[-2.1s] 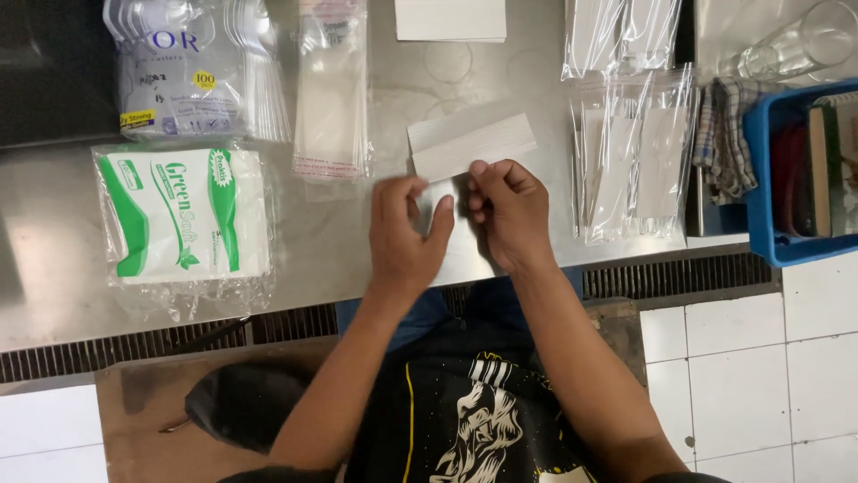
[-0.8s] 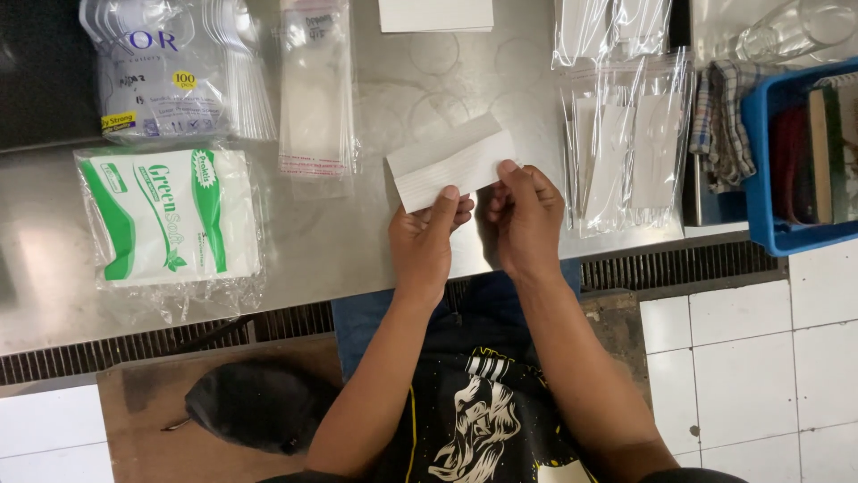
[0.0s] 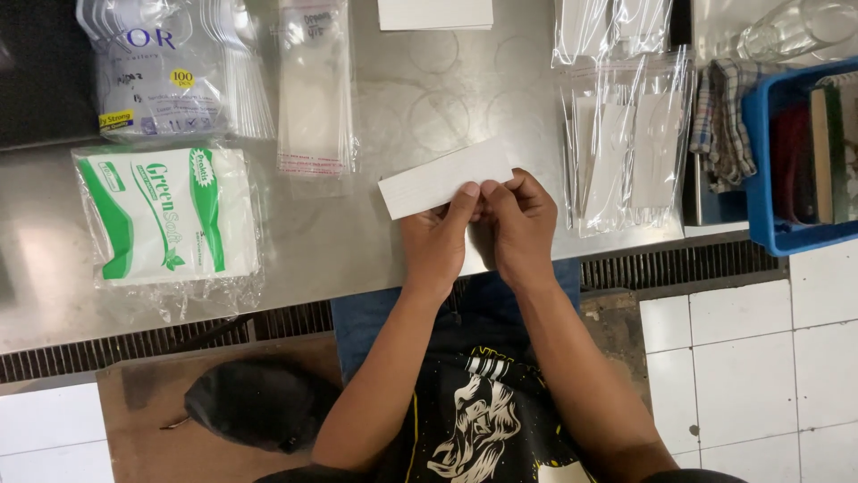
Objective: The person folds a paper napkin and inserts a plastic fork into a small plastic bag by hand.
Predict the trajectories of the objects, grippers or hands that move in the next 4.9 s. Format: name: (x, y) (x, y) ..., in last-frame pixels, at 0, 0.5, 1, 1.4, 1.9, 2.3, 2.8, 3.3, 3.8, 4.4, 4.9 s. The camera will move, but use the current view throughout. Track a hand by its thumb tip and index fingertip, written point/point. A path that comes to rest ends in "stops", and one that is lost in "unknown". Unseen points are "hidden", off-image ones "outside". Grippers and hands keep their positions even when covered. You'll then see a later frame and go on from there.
white paper napkin: (448, 177) (434, 168) (436, 166) (453, 158) (455, 158) (457, 154) (459, 146) (454, 158) stops
left hand: (473, 186)/(467, 180) (481, 186)/(473, 174) (456, 182)/(457, 187) (417, 180)/(421, 194) (417, 181)/(422, 193) (414, 181)/(424, 193) (401, 203)/(382, 169) (424, 181)/(435, 170) (425, 182)/(435, 174) (416, 185)/(427, 172) (419, 184)/(428, 169)
right hand: (488, 183)/(491, 196) (494, 178)/(492, 184) (498, 179)/(495, 183) (516, 174)/(514, 179) (450, 182)/(461, 196) (500, 167)/(504, 187) (511, 169)/(494, 180) (511, 198)/(520, 177) (508, 184)/(495, 156) (493, 182)/(481, 160) (492, 183)/(488, 169)

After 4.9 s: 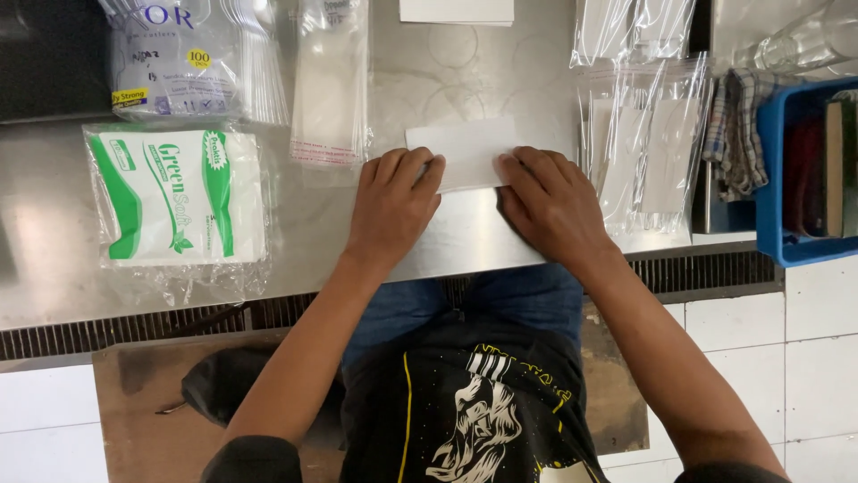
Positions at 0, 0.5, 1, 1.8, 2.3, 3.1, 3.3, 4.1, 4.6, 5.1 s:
white paper napkin: (464, 154) (463, 152) (464, 152) (468, 149) (467, 145) (472, 140) stops
left hand: (430, 177)/(440, 163) (428, 176)/(439, 164) (418, 172)/(423, 166) (421, 161)/(411, 168) (422, 151)/(410, 144) (431, 160)/(436, 156) (433, 156)/(433, 158) (442, 147)/(446, 126) (442, 124)/(441, 119) (430, 118)/(421, 130)
right hand: (504, 180)/(501, 165) (507, 169)/(497, 160) (516, 165)/(507, 158) (515, 153)/(528, 159) (510, 146)/(528, 158) (503, 151)/(529, 132) (498, 166)/(505, 121) (498, 145)/(510, 108) (521, 123)/(510, 116) (524, 136)/(514, 126)

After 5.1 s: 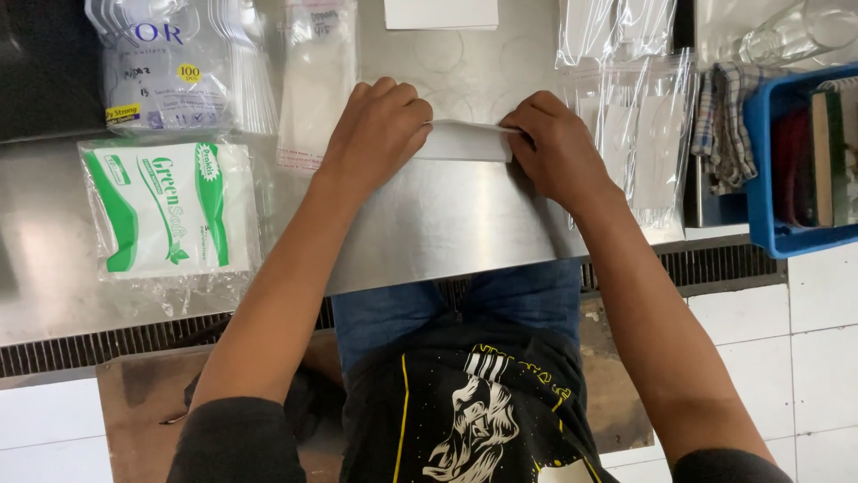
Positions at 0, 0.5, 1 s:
left hand: (420, 122)/(412, 134) (404, 140)/(409, 143) (403, 150)/(410, 148)
right hand: (513, 137)/(504, 127) (516, 146)/(507, 143) (517, 167)/(504, 152)

